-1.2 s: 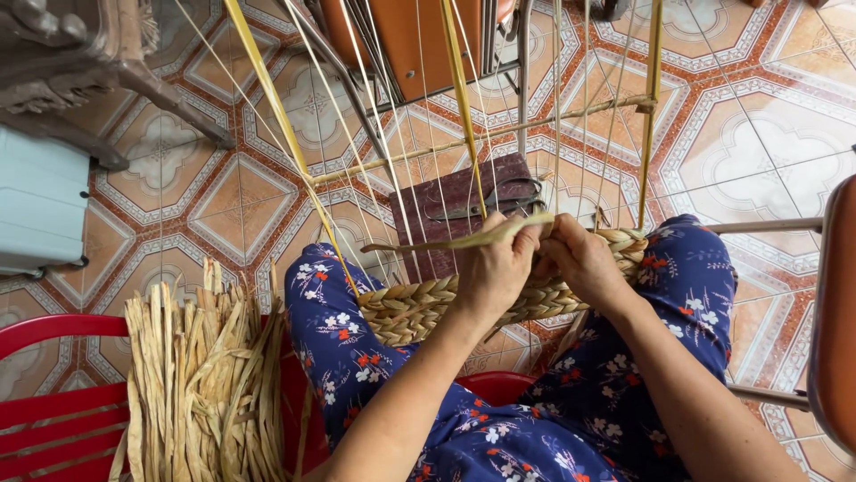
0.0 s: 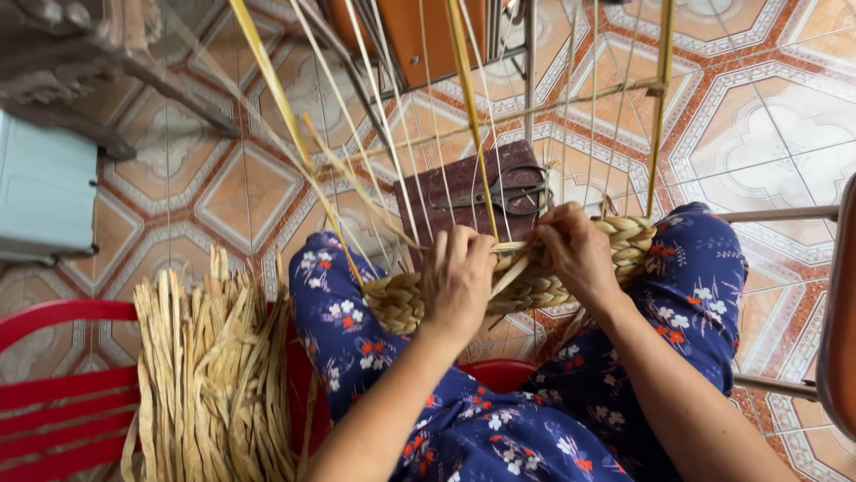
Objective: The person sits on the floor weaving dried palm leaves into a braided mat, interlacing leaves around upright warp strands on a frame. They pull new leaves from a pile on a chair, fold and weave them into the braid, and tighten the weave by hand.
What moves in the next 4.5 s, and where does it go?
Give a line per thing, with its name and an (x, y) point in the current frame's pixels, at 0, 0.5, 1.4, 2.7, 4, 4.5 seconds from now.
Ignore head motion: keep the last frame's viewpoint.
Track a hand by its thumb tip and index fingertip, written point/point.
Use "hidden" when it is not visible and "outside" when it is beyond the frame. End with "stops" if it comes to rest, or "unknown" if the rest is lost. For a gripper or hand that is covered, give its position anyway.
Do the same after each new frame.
long dried palm leaf strand: (395, 225) (383, 246) (383, 246) (436, 267) (379, 314) (384, 320)
short dried palm leaf strand: (511, 273) (576, 243) (485, 240) (485, 314) (499, 306) (492, 288)
left hand: (495, 257)/(487, 246) (498, 283)/(507, 258) (537, 256)/(535, 245) (423, 301)/(422, 282) (399, 290)/(421, 285) (493, 317)/(483, 289)
right hand: (542, 228)/(545, 228) (566, 223)/(563, 225) (528, 244)/(523, 233) (509, 266)/(503, 253) (520, 240)/(507, 232) (511, 263)/(496, 241)

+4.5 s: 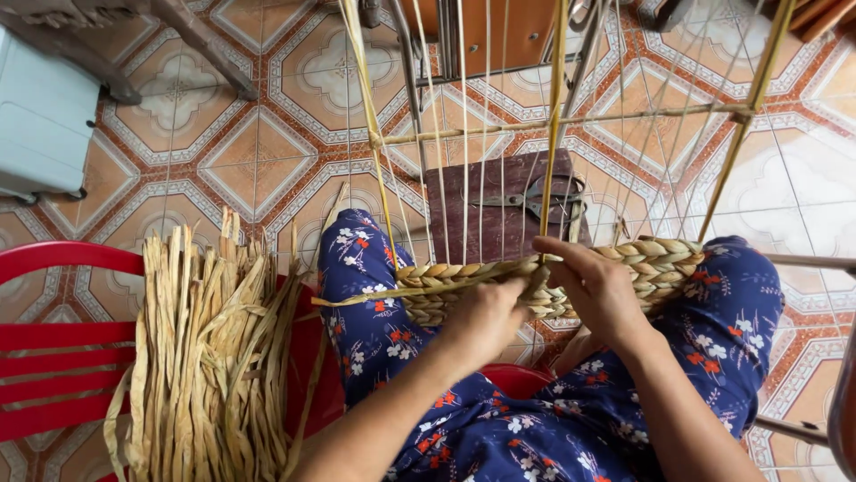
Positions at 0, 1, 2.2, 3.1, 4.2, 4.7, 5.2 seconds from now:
short dried palm leaf strand: (532, 284) (504, 260) hidden hidden hidden hidden hidden
thin pale dried palm leaf strand: hidden hidden (224, 320) (173, 295) (503, 275) stops
left hand: (529, 313)/(519, 284) (502, 261)/(493, 253) (248, 259)/(247, 257) (147, 221)/(150, 221) (528, 266)/(527, 255) (527, 266)/(519, 259) (501, 275)/(505, 251)
right hand: (558, 262)/(546, 238) (534, 258)/(528, 246) (568, 252)/(557, 251) (567, 257)/(556, 250) (556, 283)/(558, 277) (549, 290)/(548, 280) (538, 238)/(541, 235)

